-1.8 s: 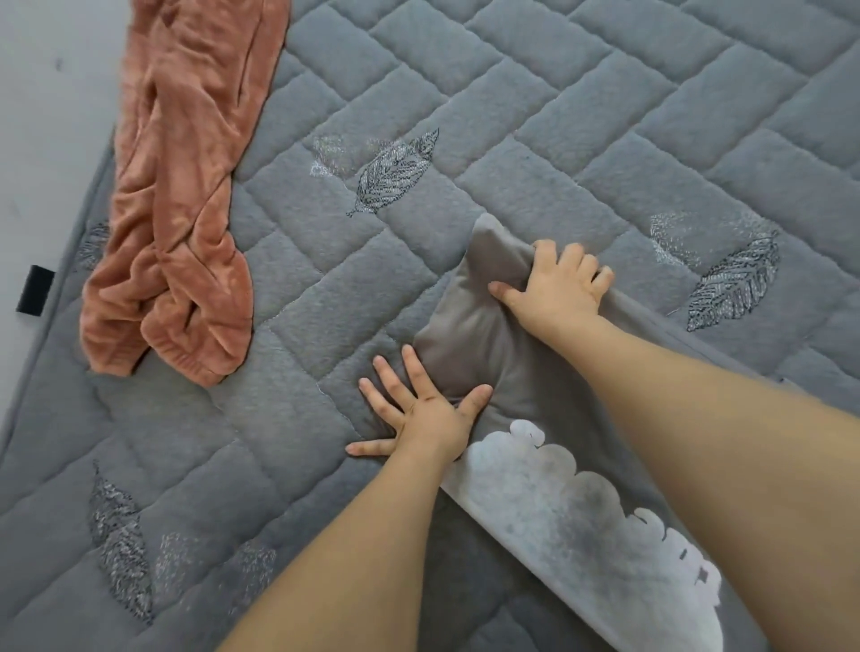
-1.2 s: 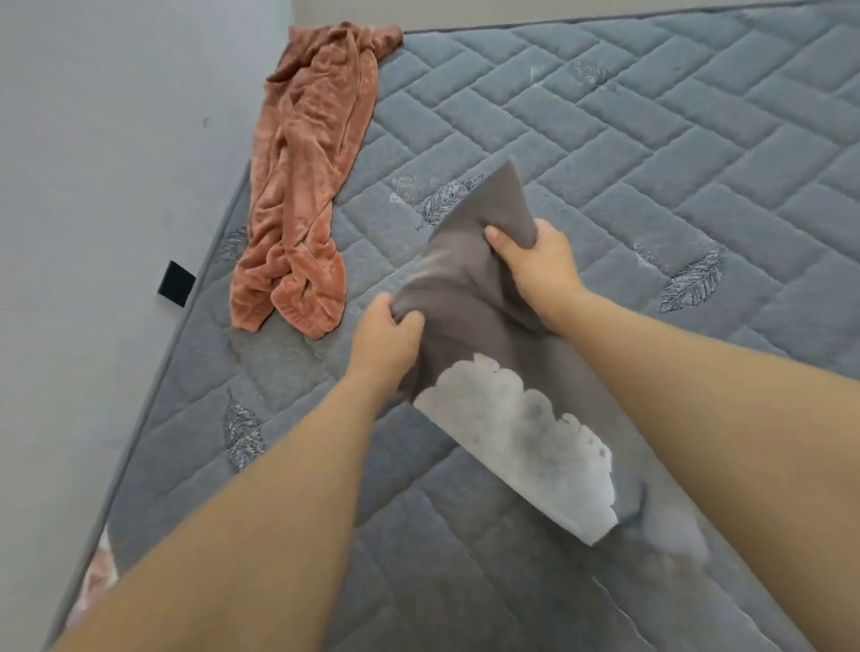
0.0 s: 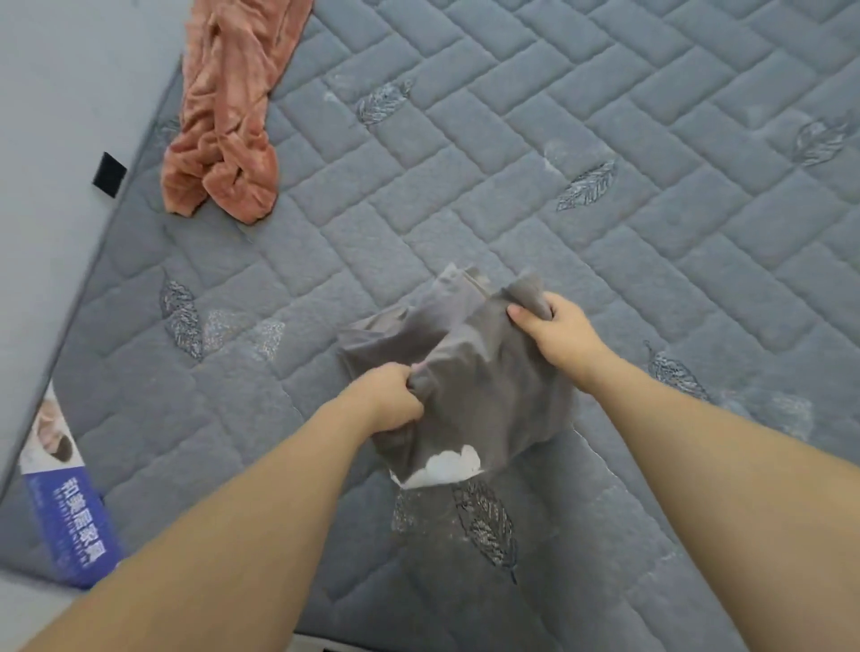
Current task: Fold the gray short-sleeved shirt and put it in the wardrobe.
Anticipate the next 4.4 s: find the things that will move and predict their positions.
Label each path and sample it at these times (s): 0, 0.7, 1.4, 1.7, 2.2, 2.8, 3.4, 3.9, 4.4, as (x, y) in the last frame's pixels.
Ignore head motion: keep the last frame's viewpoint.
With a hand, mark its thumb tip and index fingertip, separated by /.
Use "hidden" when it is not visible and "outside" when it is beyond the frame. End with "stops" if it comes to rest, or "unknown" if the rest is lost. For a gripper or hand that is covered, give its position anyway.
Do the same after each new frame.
gray shirt with white print: (470, 383) (436, 363) (432, 318) (421, 320) (431, 327) (459, 317) hidden hidden hidden
left hand: (416, 411)/(411, 405) (372, 331)/(363, 338) (344, 291)/(327, 281) (423, 395)/(413, 336) (373, 300)/(339, 275) (406, 287)/(407, 264) unknown
right hand: (509, 307)/(516, 319) (462, 272)/(485, 274) (445, 234)/(463, 223) (435, 324)/(441, 287) (450, 266)/(496, 228) (509, 262)/(515, 246) unknown

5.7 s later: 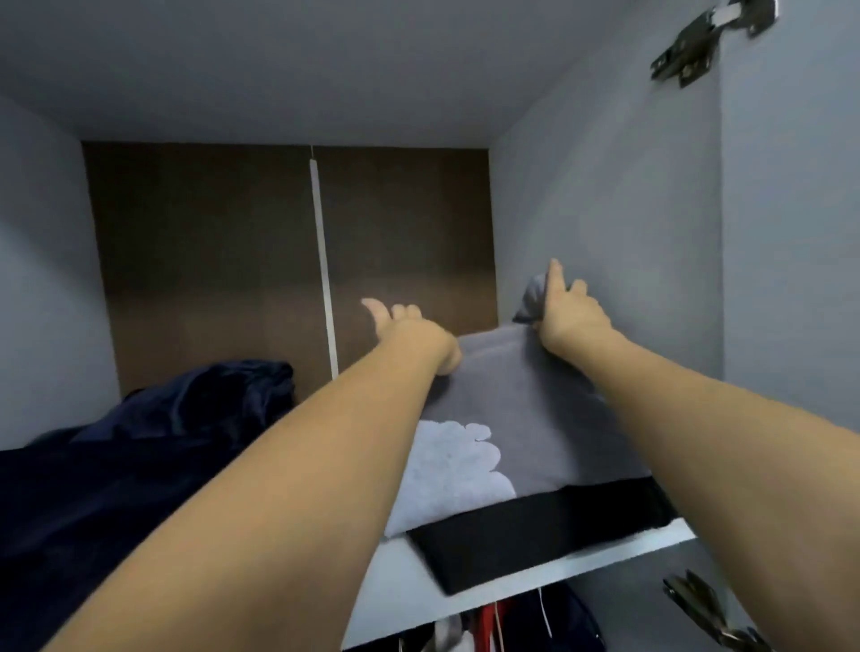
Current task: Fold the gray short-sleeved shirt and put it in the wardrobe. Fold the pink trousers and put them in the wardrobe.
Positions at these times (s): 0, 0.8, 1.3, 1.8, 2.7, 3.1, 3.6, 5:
gray shirt with white print: (517, 423) (515, 440) (517, 439) (579, 450) hidden hidden hidden hidden
left hand: (438, 347)/(420, 331) (468, 423)/(457, 407) (466, 425)/(456, 408) (537, 423)/(508, 382) unknown
right hand: (541, 317)/(560, 263) (536, 382)/(548, 354) (535, 391)/(537, 395) (632, 422)/(626, 368) unknown

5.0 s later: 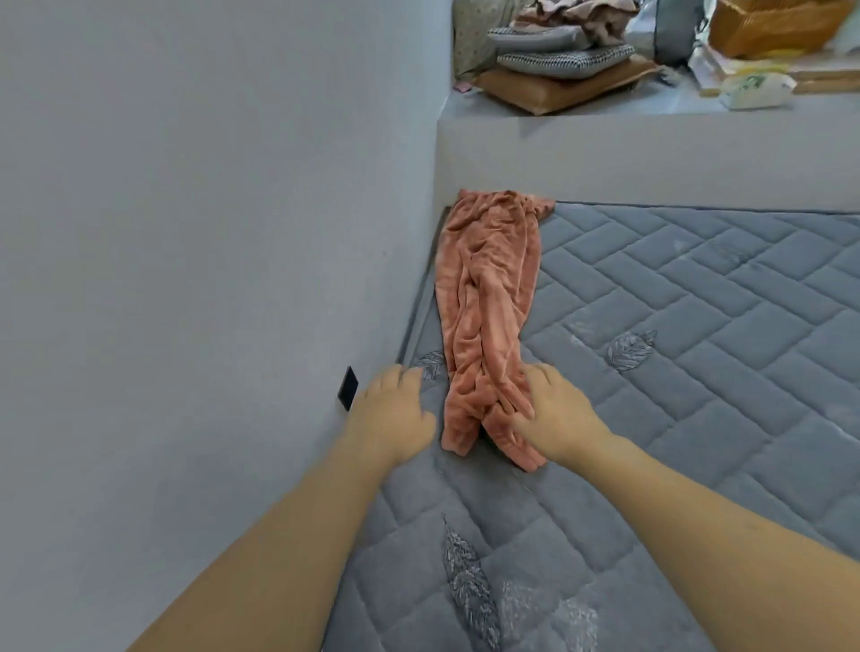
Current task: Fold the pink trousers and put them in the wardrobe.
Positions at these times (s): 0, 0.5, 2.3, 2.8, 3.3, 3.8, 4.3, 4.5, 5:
pink fleece trousers: (489, 312) (485, 346) (644, 554) (573, 486) (560, 478) (604, 451) (646, 480) (692, 501) (711, 515)
left hand: (424, 408)/(415, 364) (474, 452)/(460, 422) outside (524, 505)/(499, 473) (548, 496)/(500, 464) (601, 508)/(565, 472) (766, 593)/(743, 592) outside/(791, 631) outside
right hand: (509, 410)/(518, 371) (510, 458)/(517, 422) outside (675, 535)/(682, 502) (630, 470)/(638, 474) (762, 553)/(816, 535) outside outside outside

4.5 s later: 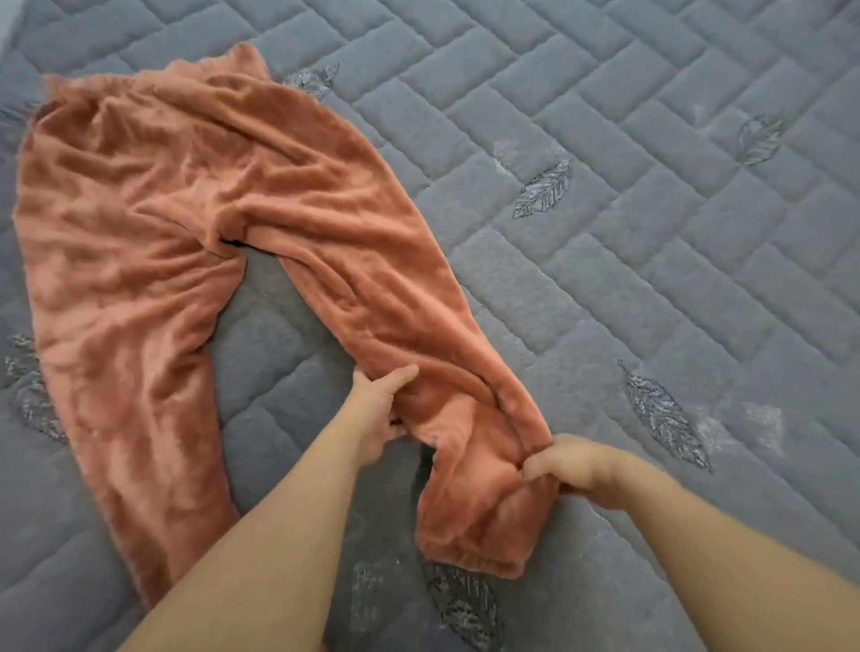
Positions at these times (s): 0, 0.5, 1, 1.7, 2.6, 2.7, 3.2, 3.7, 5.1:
pink fleece trousers: (249, 235) (261, 246) (221, 260) (201, 266) (161, 285) (187, 275) (206, 270) (212, 272) (356, 266)
left hand: (417, 368)/(391, 356) (460, 418)/(448, 414) (168, 439)/(159, 415) (143, 444)/(140, 457) (206, 479)/(240, 460) (238, 498)/(254, 498) (228, 508)/(264, 491) (294, 561)/(319, 559) (450, 264)/(450, 279)
right hand: (519, 490)/(513, 480) (623, 453)/(630, 417) (206, 614)/(256, 581) (191, 572)/(200, 570) (276, 560)/(282, 567) (319, 570)/(338, 582) (337, 623)/(356, 590) (375, 617)/(374, 606) (564, 411)/(564, 425)

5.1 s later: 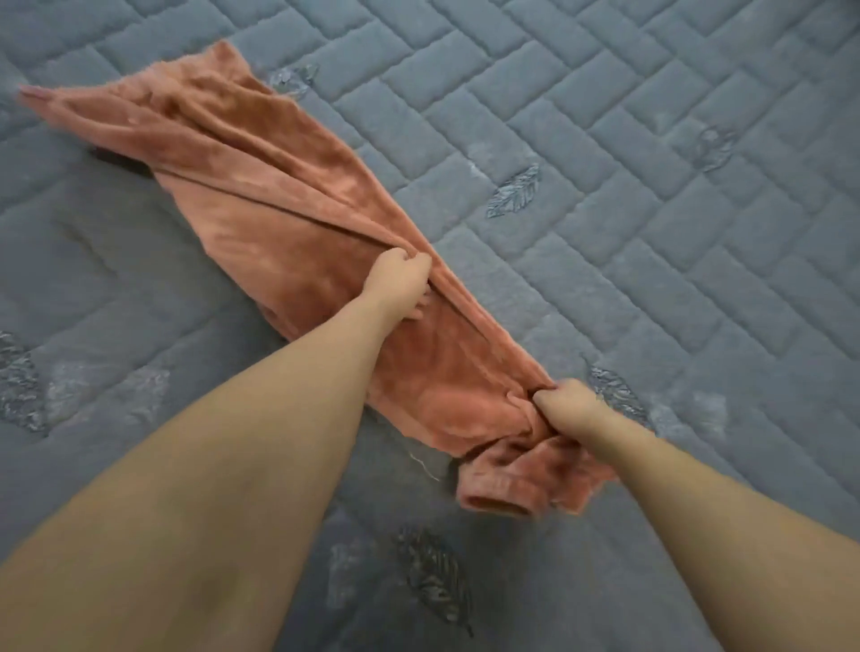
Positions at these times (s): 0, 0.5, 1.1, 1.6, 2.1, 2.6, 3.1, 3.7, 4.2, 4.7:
pink fleece trousers: (336, 262) (391, 279) (443, 343) (407, 334) (330, 283) (362, 276) (355, 255) (426, 314) (539, 399) (590, 436)
left hand: (425, 262)/(425, 275) (518, 445)/(504, 417) (587, 531)/(610, 493) (339, 353)/(334, 316) (178, 177)/(180, 179) (332, 192)/(311, 154) (283, 155)/(230, 143) (384, 188)/(336, 182) (697, 481)/(672, 443) (658, 490)/(663, 494)
right hand: (530, 398)/(531, 412) (578, 437)/(604, 426) (690, 488)/(683, 486) (453, 370)/(480, 322) (336, 235)/(345, 242) (388, 210)/(412, 208) (389, 210)/(411, 211) (449, 266)/(476, 235) (675, 515)/(717, 521) (739, 517)/(708, 523)

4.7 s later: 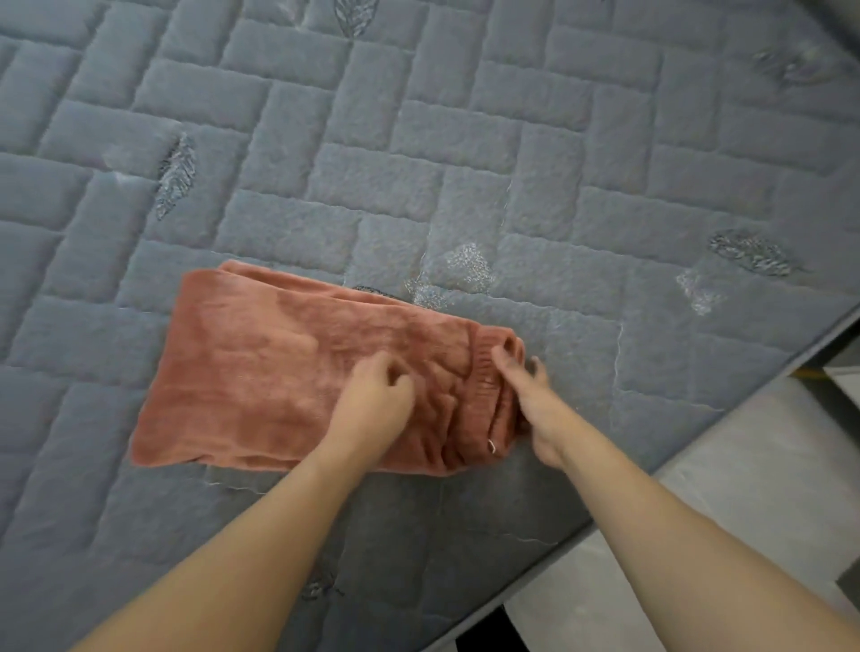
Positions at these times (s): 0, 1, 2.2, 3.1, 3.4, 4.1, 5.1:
pink fleece trousers: (322, 370) (340, 383) (562, 504) hidden hidden hidden hidden
left hand: (403, 378)/(410, 378) (224, 370)/(222, 374) (587, 380)/(575, 362) unknown
right hand: (483, 354)/(511, 363) (450, 357)/(504, 322) (669, 411)/(612, 416) unknown

